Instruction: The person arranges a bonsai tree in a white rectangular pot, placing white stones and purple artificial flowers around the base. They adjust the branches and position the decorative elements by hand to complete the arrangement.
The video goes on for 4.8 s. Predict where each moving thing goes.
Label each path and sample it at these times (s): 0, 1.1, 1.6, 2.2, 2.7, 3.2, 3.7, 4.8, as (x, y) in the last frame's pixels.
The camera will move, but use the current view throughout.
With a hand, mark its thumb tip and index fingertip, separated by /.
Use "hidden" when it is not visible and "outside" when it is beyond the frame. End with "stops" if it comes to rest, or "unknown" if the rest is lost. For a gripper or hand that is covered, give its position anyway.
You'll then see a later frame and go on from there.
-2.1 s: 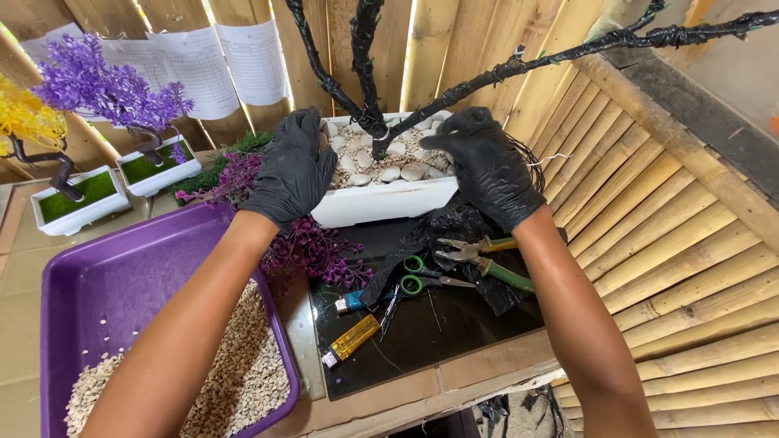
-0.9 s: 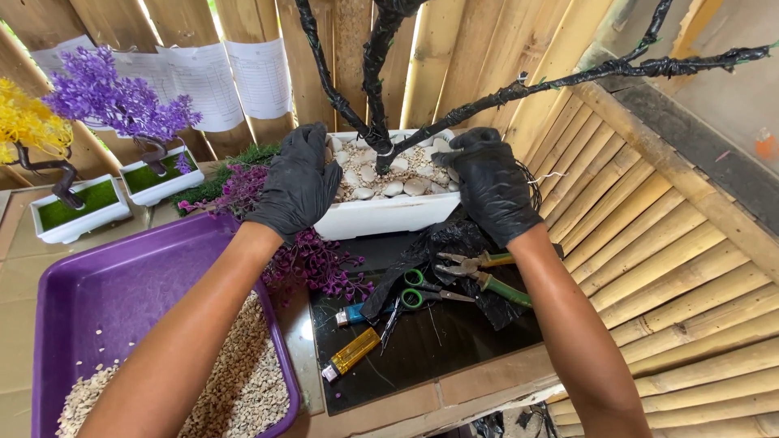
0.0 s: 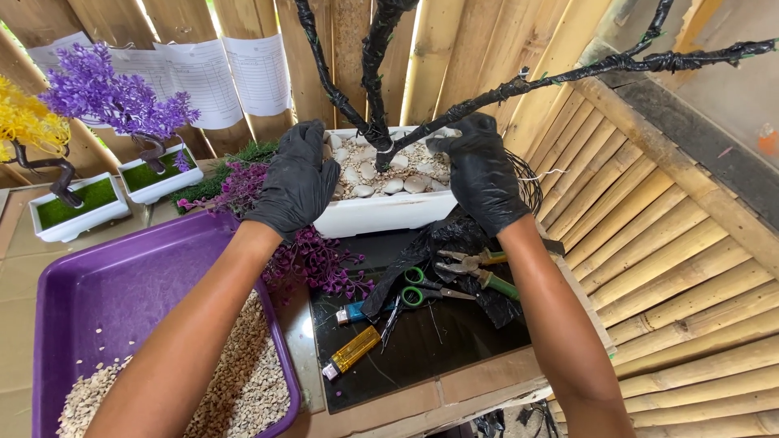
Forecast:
right hand: (443, 157)/(432, 144) (436, 148)/(434, 151) (433, 157)/(439, 144) (455, 160)/(448, 147) (458, 155)/(446, 136) (449, 159)/(433, 153) (446, 156)/(427, 150) (445, 150)/(441, 150)

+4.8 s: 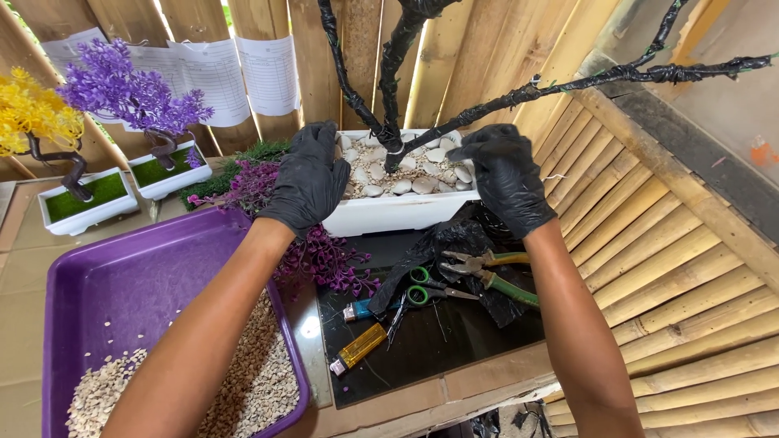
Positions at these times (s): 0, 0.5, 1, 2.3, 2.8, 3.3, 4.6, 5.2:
left hand: (348, 163)/(336, 124) (346, 160)/(336, 121) (344, 159)/(336, 121) (345, 160)/(335, 123) (345, 160)/(336, 122) (348, 162)/(339, 125) (323, 156)/(298, 118) (301, 169)/(273, 129)
right hand: (452, 152)/(449, 152) (466, 153)/(458, 155) (469, 155)/(461, 158) (467, 145)/(458, 142) (469, 143)/(450, 139) (469, 145)/(453, 139) (248, 381)/(266, 358) (251, 357)/(259, 346)

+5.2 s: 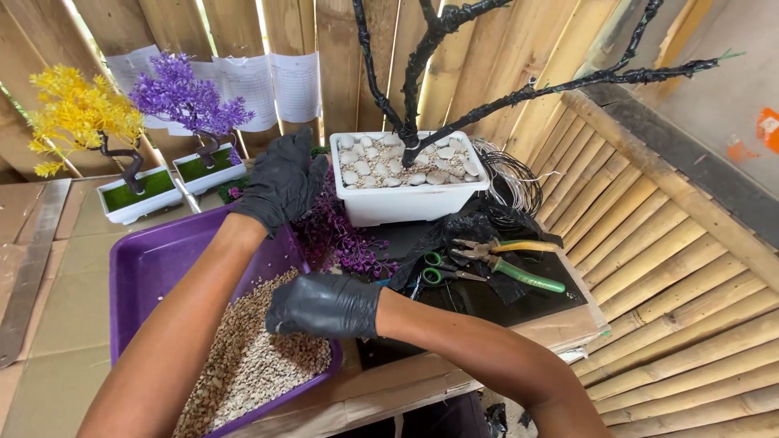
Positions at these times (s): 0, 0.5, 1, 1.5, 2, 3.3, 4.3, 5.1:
handful of small beige pebbles: (278, 328) (310, 300) (327, 283) (475, 161) (463, 168) hidden hidden hidden
left hand: (325, 163)/(303, 128) (360, 142)/(344, 110) (349, 136)/(333, 104) (375, 134)/(358, 105) (376, 138)/(356, 107) stops
right hand: (287, 319)/(293, 312) (308, 312)/(304, 302) (325, 287)/(312, 284) (490, 135)/(479, 142) (458, 169)/(458, 159) (448, 136)/(453, 130) (469, 141)/(456, 139) (467, 138)/(457, 134)

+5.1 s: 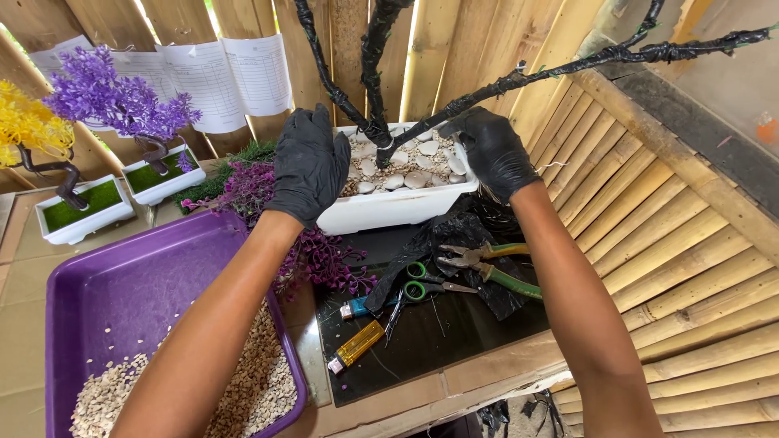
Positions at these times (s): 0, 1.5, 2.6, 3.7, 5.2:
right hand: (454, 134)/(442, 130) (455, 129)/(450, 129) (460, 131)/(454, 137) (454, 134)/(454, 132) (462, 140)/(460, 142)

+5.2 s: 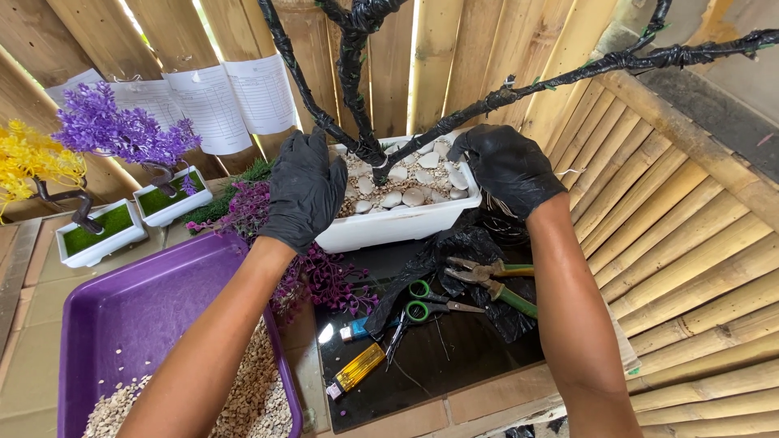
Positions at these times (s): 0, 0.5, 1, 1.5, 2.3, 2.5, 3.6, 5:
right hand: (462, 153)/(461, 154) (464, 157)/(461, 156) (459, 156)/(455, 152) (460, 164)/(457, 152) (435, 172)/(441, 151) (441, 170)/(439, 157) (441, 171)/(438, 145) (448, 172)/(448, 165)

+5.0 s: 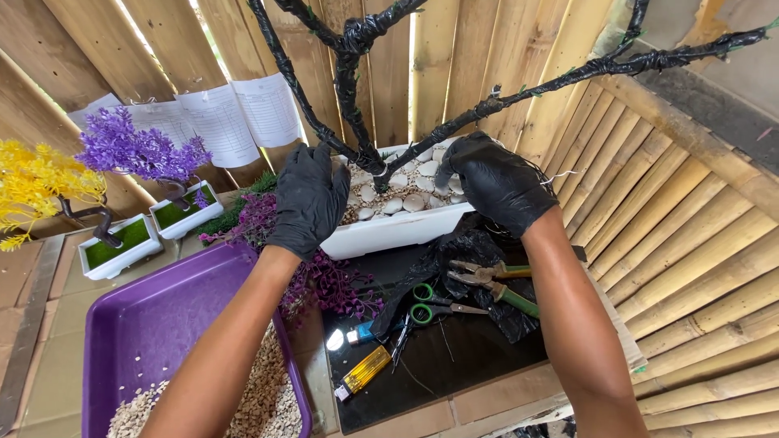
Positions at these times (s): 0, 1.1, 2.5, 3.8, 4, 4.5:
left hand: (345, 165)/(329, 140) (344, 167)/(331, 142) (345, 167)/(328, 144) (374, 202)/(361, 154) (375, 205)/(361, 159) (378, 214)/(371, 162)
right hand: (445, 178)/(444, 172) (438, 180)/(440, 162) (441, 210)/(459, 195) (432, 182)/(430, 150) (429, 179)/(428, 142) (402, 198)/(401, 154)

